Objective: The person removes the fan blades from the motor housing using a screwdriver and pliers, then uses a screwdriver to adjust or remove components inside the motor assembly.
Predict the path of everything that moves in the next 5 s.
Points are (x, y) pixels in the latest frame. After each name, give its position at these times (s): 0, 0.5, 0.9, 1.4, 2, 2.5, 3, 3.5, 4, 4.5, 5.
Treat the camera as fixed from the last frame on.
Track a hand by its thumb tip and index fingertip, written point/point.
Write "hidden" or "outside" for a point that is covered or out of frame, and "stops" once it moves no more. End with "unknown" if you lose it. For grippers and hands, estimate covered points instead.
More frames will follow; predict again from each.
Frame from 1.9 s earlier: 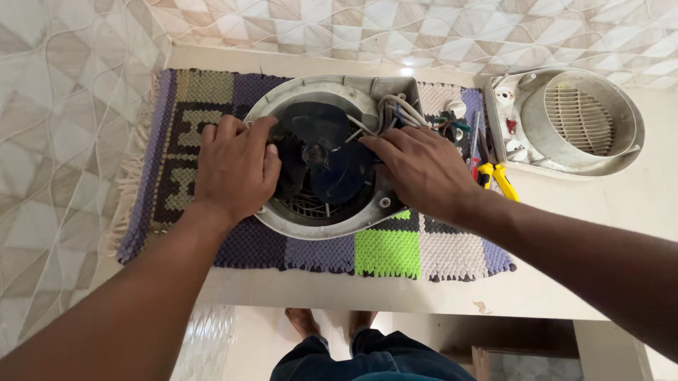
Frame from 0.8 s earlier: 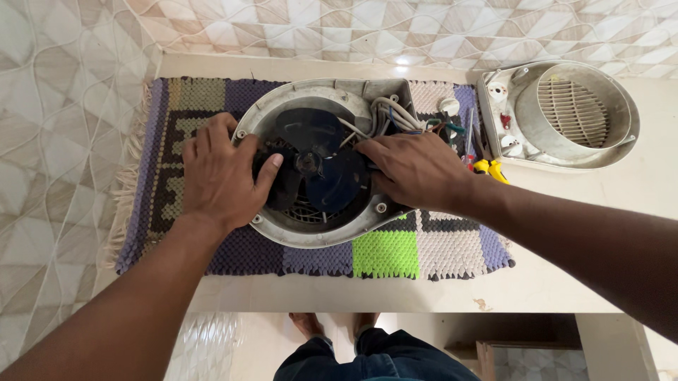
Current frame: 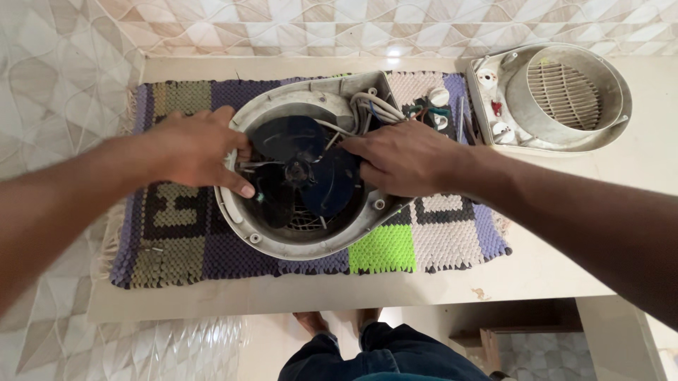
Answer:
black three-blade fan propeller: (297, 171) (300, 176) (295, 180) (296, 181) (289, 178) (283, 150) (287, 154) (283, 159) (286, 156) (283, 160) (287, 156)
left hand: (245, 196)/(238, 157) (227, 190)/(246, 171) (233, 193)/(243, 177) (239, 192)/(252, 163) (235, 174)/(237, 144) (231, 150)/(213, 129) (247, 153)/(224, 130) (215, 161)/(203, 154) (335, 236)/(331, 203) (327, 232)/(329, 216) (324, 234)/(329, 218)
right hand: (359, 167)/(347, 157) (337, 171)/(362, 162) (336, 176)/(358, 157) (336, 176)/(366, 162) (318, 158)/(349, 164) (312, 142)/(342, 161) (298, 152)/(335, 150) (319, 172)/(335, 151) (311, 157)/(336, 159) (309, 157)/(333, 169) (324, 174)/(335, 148)

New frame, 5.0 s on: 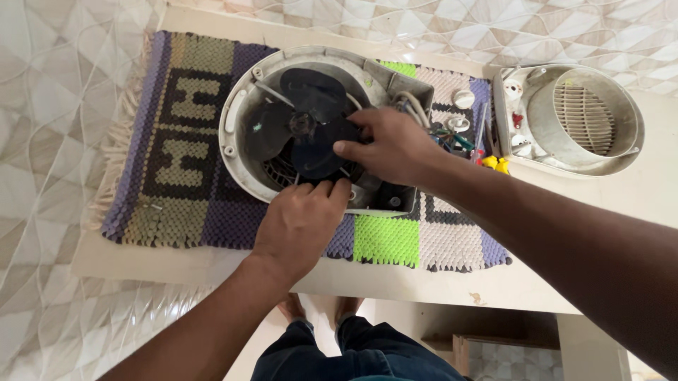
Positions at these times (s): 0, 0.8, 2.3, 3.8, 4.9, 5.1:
black-handled screwdriver: (334, 134) hidden (355, 172) (338, 157) (345, 164) (347, 171)
left hand: (328, 209)/(336, 193) (328, 211)/(336, 193) (376, 228)/(332, 213) (375, 220)/(336, 196) (393, 238)/(361, 227) (382, 240)/(353, 231)
right hand: (338, 148)/(352, 126) (351, 103)/(367, 110) (336, 144)/(360, 173) (325, 126)/(352, 172) (323, 134)/(339, 163) (330, 130)/(347, 180)

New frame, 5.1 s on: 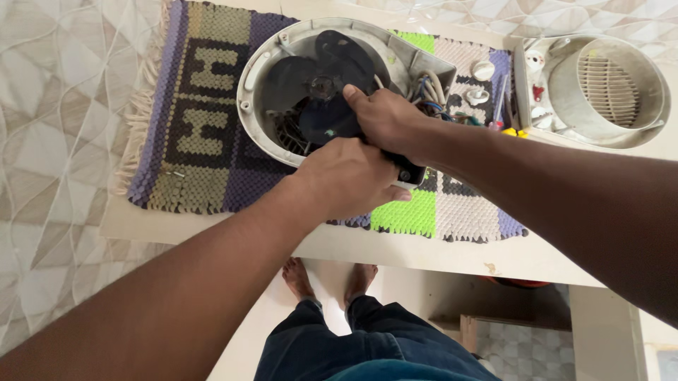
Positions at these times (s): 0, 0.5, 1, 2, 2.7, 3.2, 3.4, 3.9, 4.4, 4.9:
white fan motor housing: (341, 101) (336, 104) (339, 113) (333, 95) (323, 101) (337, 95) stops
black three-blade fan propeller: (322, 87) (317, 88) (314, 86) (317, 60) (316, 70) (348, 21) (347, 9) outside outside outside
black-handled screwdriver: (362, 132) (344, 114) (341, 107) (339, 101) (333, 100) (361, 47) (359, 36) outside outside outside
left hand: (399, 199)/(369, 192) (396, 201)/(369, 196) (392, 211)/(368, 201) (401, 191)/(381, 177) (416, 181)/(402, 167) (303, 48)/(303, 60) outside/(309, 10) outside outside outside
right hand: (345, 88)/(361, 142) (347, 85)/(366, 142) (346, 80)/(366, 139) (359, 73)/(371, 138) (354, 87)/(379, 121) (386, 51)/(393, 107) (376, 47)/(393, 84) outside outside outside

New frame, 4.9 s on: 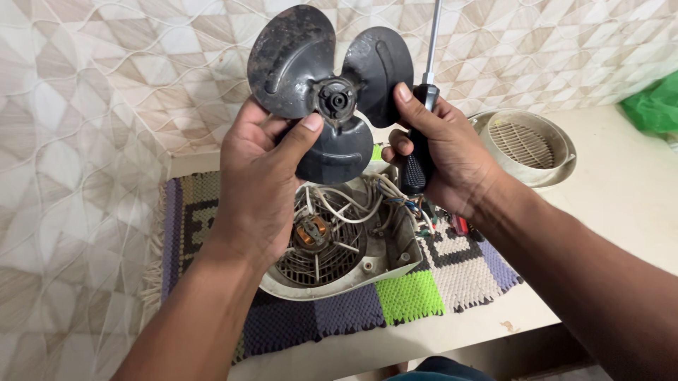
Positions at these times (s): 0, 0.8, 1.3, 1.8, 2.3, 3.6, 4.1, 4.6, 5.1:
black three-blade fan propeller: (336, 99) (411, 109) (433, 142) (420, 143) (424, 127) (441, 121) (445, 115) (458, 111) (460, 113)
black-handled screwdriver: (427, 91) (587, 79) (577, 145) (566, 159) (509, 178) stops
yellow-handled pliers: (482, 208) (482, 208) (482, 208) (482, 208) (482, 208) (484, 198) (502, 168) (499, 148) (499, 150)
left hand: (316, 117)/(310, 89) (404, 104)/(400, 99) (418, 135)/(420, 142) (417, 132)/(413, 136) (416, 124)/(420, 132) (435, 115)/(431, 117) (440, 107)/(435, 110) (458, 104)/(448, 107) (462, 105)/(454, 114)
right hand: (402, 86)/(396, 109) (471, 98)/(468, 110) (512, 154)/(498, 167) (491, 189)/(480, 191) (456, 200)/(452, 183) (499, 208)/(484, 188) (522, 168)/(509, 158) (525, 153)/(509, 139) (523, 160)/(515, 137)

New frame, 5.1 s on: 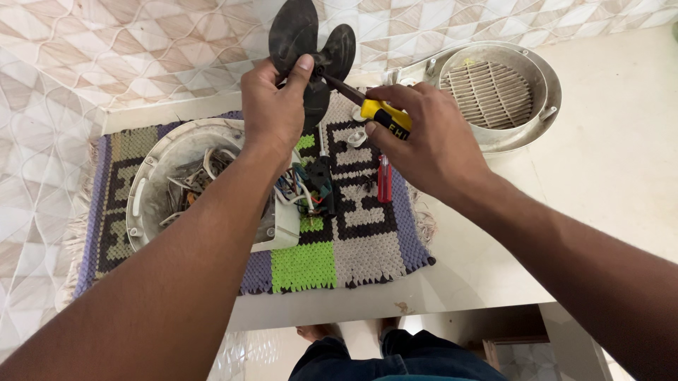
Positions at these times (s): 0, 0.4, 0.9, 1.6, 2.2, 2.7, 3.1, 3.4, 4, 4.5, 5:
black three-blade fan propeller: (316, 67) (318, 66) (324, 62) (331, 72) (333, 98) (328, 74) (329, 79) (322, 83) (321, 62) (331, 55) (320, 65)
yellow-handled pliers: (373, 109) (372, 108) (376, 102) (384, 107) (390, 136) (376, 115) (380, 124) (371, 127) (371, 112) (385, 99) (365, 120)
left hand: (309, 56)/(313, 67) (311, 57)/(315, 72) (317, 49)/(314, 71) (328, 51)/(322, 62) (330, 90)/(324, 104) (325, 58)/(323, 79) (322, 63)/(320, 74) (322, 68)/(320, 78) (319, 39)/(321, 54) (330, 42)/(322, 58) (320, 54)/(317, 69)
right hand: (371, 128)/(376, 95) (373, 131)/(378, 95) (382, 119)/(380, 91) (383, 114)/(381, 118) (400, 114)/(376, 137) (372, 123)/(373, 102) (396, 107)/(371, 127) (381, 107)/(372, 127) (392, 93)/(366, 110) (381, 103)/(379, 99) (388, 107)/(367, 130)

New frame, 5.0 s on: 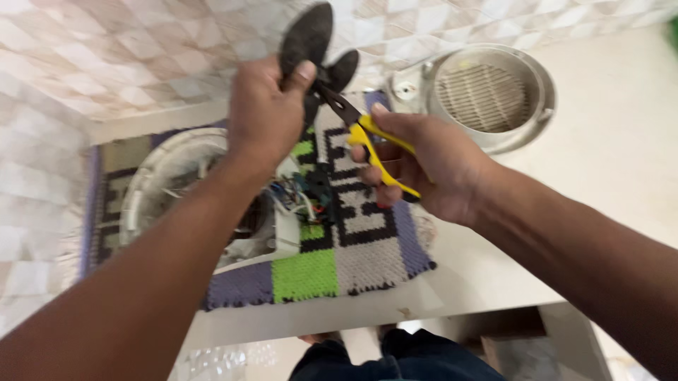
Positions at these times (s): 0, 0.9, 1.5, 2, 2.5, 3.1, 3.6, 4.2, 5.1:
black three-blade fan propeller: (317, 76) (316, 65) (294, 28) (288, 39) (258, 39) (285, 47) (326, 116) (300, 101) (289, 129)
yellow-handled pliers: (362, 129) (377, 115) (355, 87) (350, 96) (374, 86) (386, 82) (406, 117) (387, 162) hidden
left hand: (316, 66)/(314, 80) (309, 59)/(318, 66) (282, 28)/(290, 30) (281, 33)/(286, 32) (233, 29)/(243, 25) (258, 38)/(262, 35) (299, 113)/(306, 115) (283, 105)/(279, 97) (148, 207)/(149, 198)
right hand: (384, 117)/(364, 139) (369, 126)/(374, 101) (385, 64)/(326, 93) (362, 79)/(347, 109) (377, 90)/(365, 90) (375, 93)/(372, 87) (394, 123)/(395, 121) (379, 178)/(397, 156) (328, 170)/(335, 166)

